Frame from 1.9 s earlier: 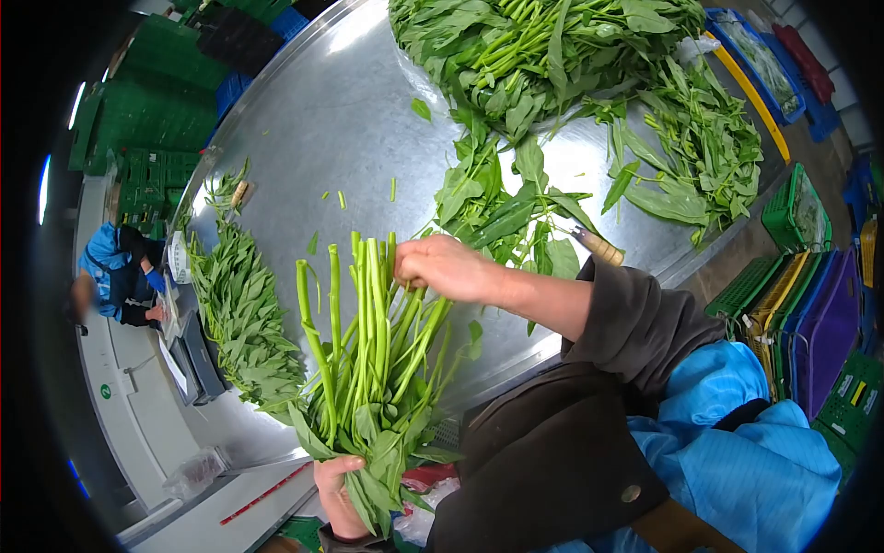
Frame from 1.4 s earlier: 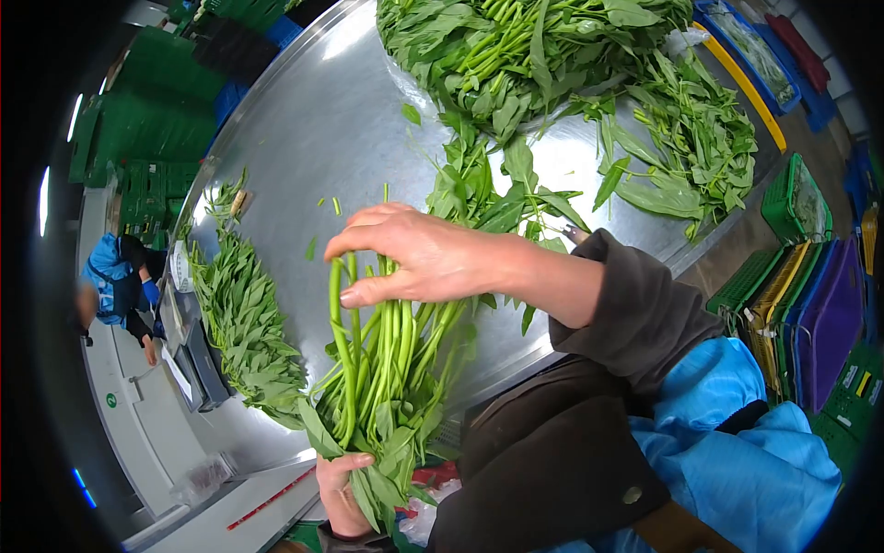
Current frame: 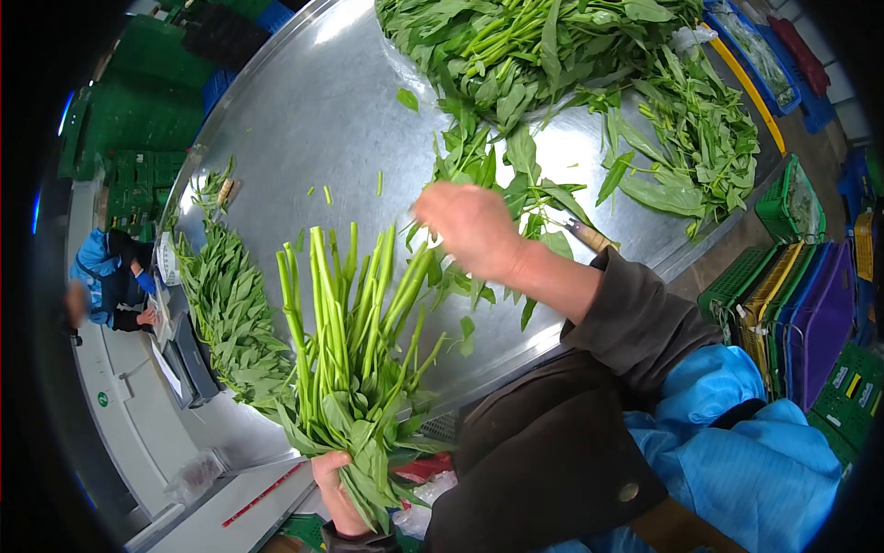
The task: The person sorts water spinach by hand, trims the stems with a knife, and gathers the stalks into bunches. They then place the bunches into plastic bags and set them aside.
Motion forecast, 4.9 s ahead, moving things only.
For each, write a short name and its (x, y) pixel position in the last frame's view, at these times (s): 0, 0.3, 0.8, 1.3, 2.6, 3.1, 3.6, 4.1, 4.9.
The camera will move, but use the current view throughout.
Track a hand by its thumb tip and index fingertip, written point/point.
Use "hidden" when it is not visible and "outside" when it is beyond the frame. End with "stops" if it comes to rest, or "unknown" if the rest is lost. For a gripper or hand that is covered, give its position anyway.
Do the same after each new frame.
large water spinach bunch: (352, 373) (286, 375) (353, 309) (352, 321) (335, 338) (333, 328) (351, 340) (331, 358) (389, 339)
heap of loose spinach leaves: (514, 191) (514, 191) (499, 189) (540, 174) stops
left hand: (343, 457)/(340, 411) (294, 454)/(288, 409) (317, 361)/(308, 336) (334, 398)/(300, 341) (341, 299)/(299, 299) (341, 306)/(312, 299) (403, 351)/(420, 333) (391, 374)/(392, 364) (454, 397)/(457, 383)
right hand: (410, 227)/(427, 220) (394, 246)/(387, 204) (510, 281)/(509, 275) (470, 334)/(454, 328) (335, 288)/(331, 282) (344, 210)/(322, 188) (390, 333)/(405, 298) (375, 373)/(390, 350) (460, 392)/(457, 382)

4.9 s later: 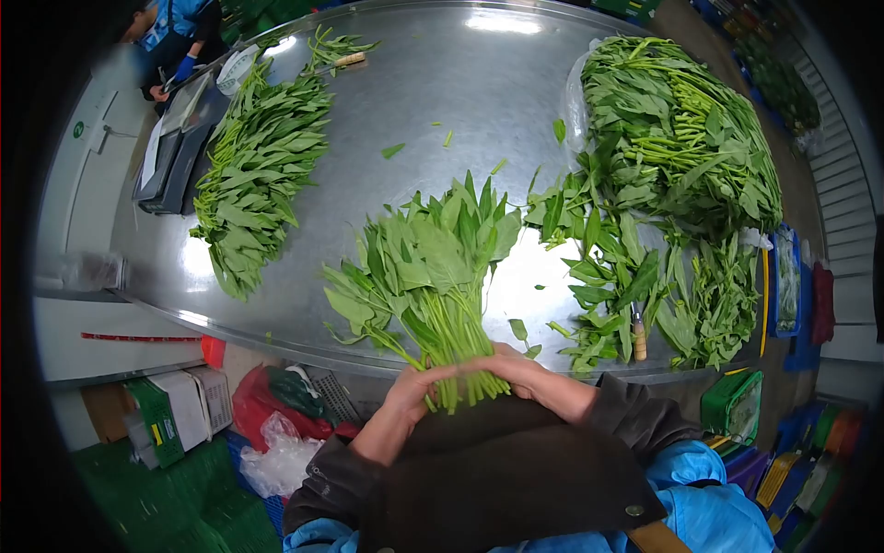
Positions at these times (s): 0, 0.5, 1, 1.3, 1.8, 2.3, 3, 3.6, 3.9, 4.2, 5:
large water spinach bunch: (431, 283) (363, 259) (398, 188) (473, 230) (475, 227) (481, 235) (548, 205) (458, 224) (462, 223) (528, 195) (537, 136)
left hand: (453, 370)/(456, 361) (355, 347)/(348, 326) (386, 302)/(395, 279) (455, 321)/(465, 308) (458, 314)/(463, 303) (445, 303)/(451, 290) (367, 276)/(377, 272) (460, 295)/(466, 289) (458, 297)/(456, 292) (407, 286)/(404, 284) (310, 225)/(290, 222)
right hand: (466, 368)/(461, 359) (514, 288)/(517, 293) (496, 250)/(487, 248) (465, 283)/(467, 286) (479, 286)/(479, 288) (477, 294)/(481, 291) (522, 298)/(530, 291) (474, 310)/(477, 293) (473, 309)/(479, 294) (531, 287)/(537, 272) (568, 211)/(571, 185)

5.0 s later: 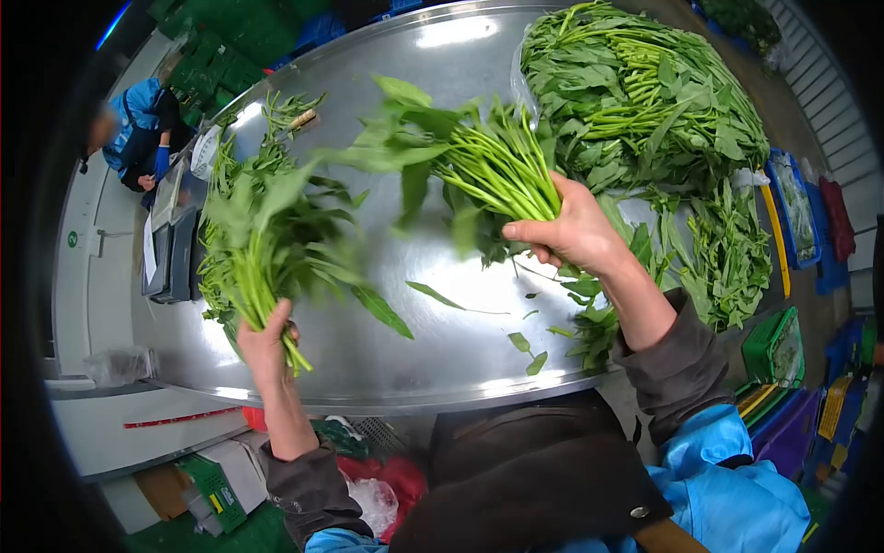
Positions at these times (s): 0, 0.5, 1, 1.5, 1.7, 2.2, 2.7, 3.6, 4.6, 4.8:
large water spinach bunch: (463, 159) (417, 261) (412, 262) (322, 239) (252, 250) (398, 291) (387, 291) (369, 293) (371, 299) (356, 299)
heap of loose spinach leaves: (601, 290) (601, 290) (601, 290) (601, 290) (601, 290) (570, 249) (563, 241) (564, 250) stops
left hand: (288, 300)/(273, 300) (436, 327)/(445, 323) (448, 330)/(464, 317) (346, 326)/(356, 287) (302, 334)/(301, 297) (336, 363)/(331, 333) (324, 352)/(319, 330) (318, 346)/(314, 322) stops
right hand: (505, 230)/(510, 197) (444, 317)/(440, 324) (459, 307)/(467, 311) (412, 367)/(395, 356) (404, 330)/(386, 322) (554, 243)/(549, 225) (520, 264)/(532, 274) (366, 327)/(359, 323) (421, 219)/(419, 218) (346, 290)/(346, 284)

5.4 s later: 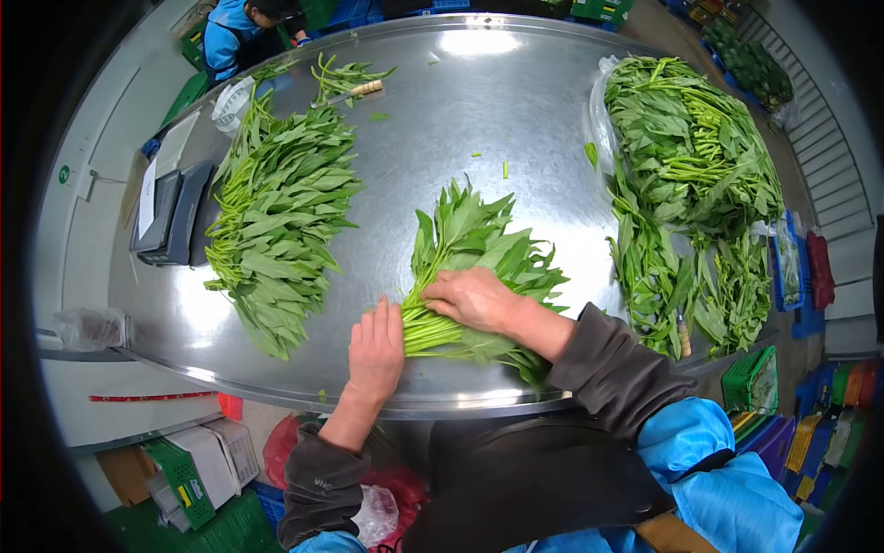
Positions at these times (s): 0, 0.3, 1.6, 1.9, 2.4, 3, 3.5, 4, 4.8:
large water spinach bunch: (470, 276) (472, 279) (469, 296) (469, 289) (498, 286) (398, 328) (252, 330) (268, 330) hidden
left hand: (393, 326)/(393, 305) (396, 327)/(394, 306) (396, 332)/(395, 312) (395, 332)/(396, 313) (411, 348)/(407, 325) (306, 359)/(303, 329) (184, 328)/(184, 308) (207, 326)/(201, 291) (442, 261)/(420, 237)
right hand: (432, 305)/(429, 294) (429, 309)/(423, 293) (479, 233)/(470, 218) (522, 284)/(517, 248) (447, 372)/(452, 366) (582, 259)/(582, 256) (499, 301)/(501, 294) (521, 279)/(518, 255) (679, 329)/(687, 321)

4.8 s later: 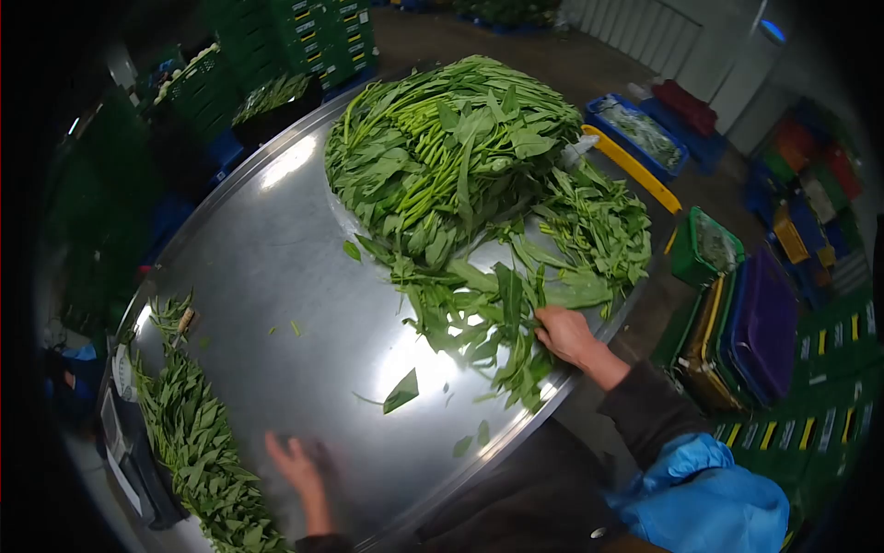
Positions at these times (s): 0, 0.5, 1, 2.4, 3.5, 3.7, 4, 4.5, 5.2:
wooden-handled curved knife: (540, 318) (577, 289) (523, 314) hidden hidden hidden hidden hidden hidden
heap of loose spinach leaves: (483, 315) (524, 292) (535, 306) (509, 285) stops
small water spinach bunch: hidden hidden hidden (434, 218) (401, 287) (412, 295) (391, 283) (293, 359) (377, 406)
few water spinach stalks: hidden hidden hidden hidden (372, 109) (379, 113) (351, 77) (305, 348) hidden
left hand: (292, 441)/(270, 432) (495, 292)/(471, 274) (408, 374)/(407, 363) (389, 214)/(399, 211) (368, 282)/(374, 279) (378, 285)/(384, 284) (340, 277)/(356, 274) (288, 327)/(278, 318) (396, 386)/(349, 363)
right hand: (537, 338)/(541, 322) (571, 304)/(567, 289) (531, 307)/(522, 288) (456, 227)/(438, 200) (371, 108)/(363, 107) (368, 127)/(363, 127) (340, 91)/(331, 86) (323, 377)/(319, 363) (534, 336)/(534, 320)

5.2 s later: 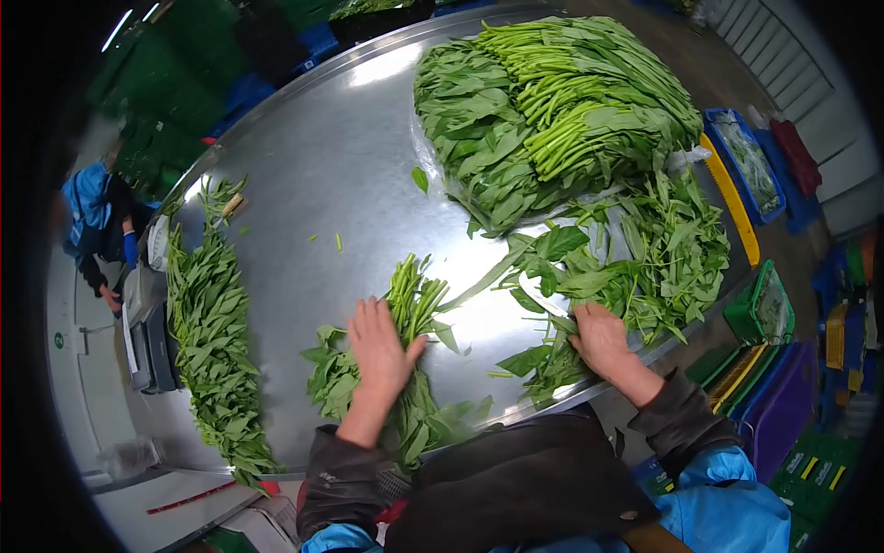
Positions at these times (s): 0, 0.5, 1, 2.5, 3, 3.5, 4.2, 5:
wooden-handled curved knife: hidden (460, 301) (466, 325) (472, 251) stops
small water spinach bunch: (394, 353) (385, 356) (384, 364) (373, 380) (375, 372) (377, 370) (372, 368) (357, 375)
left hand: (419, 337)/(380, 301) (418, 334)/(392, 305) (419, 329)/(391, 307) (480, 412)/(456, 386) (460, 407)/(435, 383) (456, 409)/(440, 384) (431, 412)/(423, 381) (371, 411)/(359, 396)
right hand: (573, 337)/(580, 322) (476, 321)/(486, 315) (468, 333)/(480, 327) (439, 350)/(444, 328) (481, 342)/(485, 337) (508, 393)/(494, 361) (506, 429)/(499, 421) (495, 387)/(502, 375)

